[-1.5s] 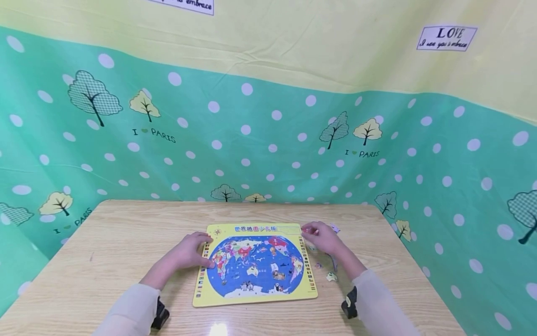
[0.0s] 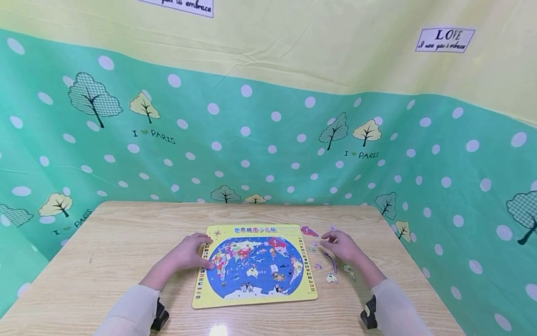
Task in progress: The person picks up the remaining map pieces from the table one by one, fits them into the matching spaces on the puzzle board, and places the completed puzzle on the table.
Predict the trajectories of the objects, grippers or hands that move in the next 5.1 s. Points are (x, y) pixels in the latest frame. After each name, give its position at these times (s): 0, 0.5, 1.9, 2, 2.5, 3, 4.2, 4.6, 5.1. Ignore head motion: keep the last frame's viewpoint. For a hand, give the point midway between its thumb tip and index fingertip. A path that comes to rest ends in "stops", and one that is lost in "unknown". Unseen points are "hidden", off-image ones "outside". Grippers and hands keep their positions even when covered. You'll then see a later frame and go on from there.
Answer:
right hand: (320, 242) (323, 247) (330, 260) (330, 260) (329, 262) (328, 261) (326, 254) (326, 251) (327, 249)

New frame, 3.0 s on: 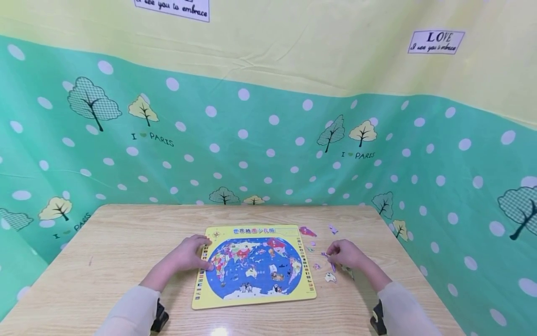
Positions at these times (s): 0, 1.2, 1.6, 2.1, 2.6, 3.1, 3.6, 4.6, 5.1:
long pink map puzzle piece: (331, 262) (330, 257) (329, 256) (327, 255) (324, 255) (321, 255) (319, 253) stops
right hand: (326, 261) (324, 253) (324, 251) (325, 249) (323, 248) (319, 248) (319, 246) (316, 247) (314, 248)

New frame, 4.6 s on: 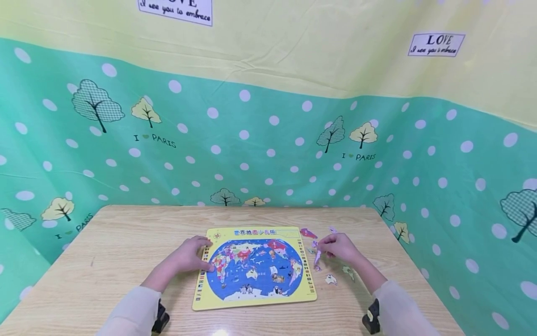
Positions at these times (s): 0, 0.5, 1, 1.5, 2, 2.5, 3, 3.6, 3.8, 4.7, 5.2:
long pink map puzzle piece: (318, 255) (316, 255) (313, 255) (312, 256) (311, 256) (310, 257) (306, 258) (303, 259) (302, 261) (299, 266) (296, 268)
right hand: (316, 249) (315, 250) (313, 249) (311, 250) (310, 251) (308, 252) (304, 252) (301, 254) (300, 255) (295, 260) (293, 263)

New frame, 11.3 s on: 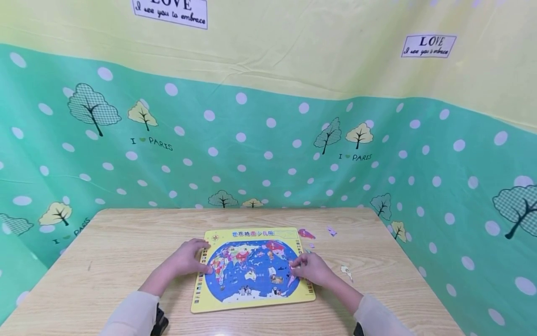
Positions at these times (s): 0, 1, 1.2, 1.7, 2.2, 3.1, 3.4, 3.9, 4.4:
right hand: (288, 272) (287, 272) (287, 272) (288, 272) (291, 270) (304, 265) (308, 264) (313, 263) (320, 262)

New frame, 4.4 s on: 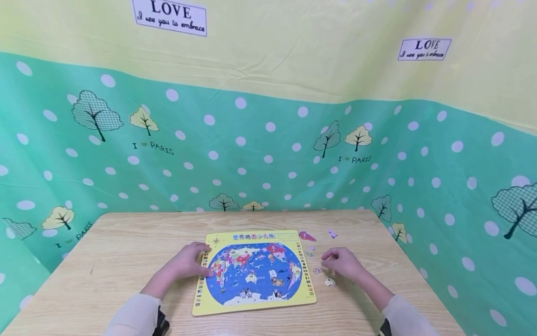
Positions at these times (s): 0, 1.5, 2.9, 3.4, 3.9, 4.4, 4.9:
right hand: (320, 264) (340, 267) (344, 274) stops

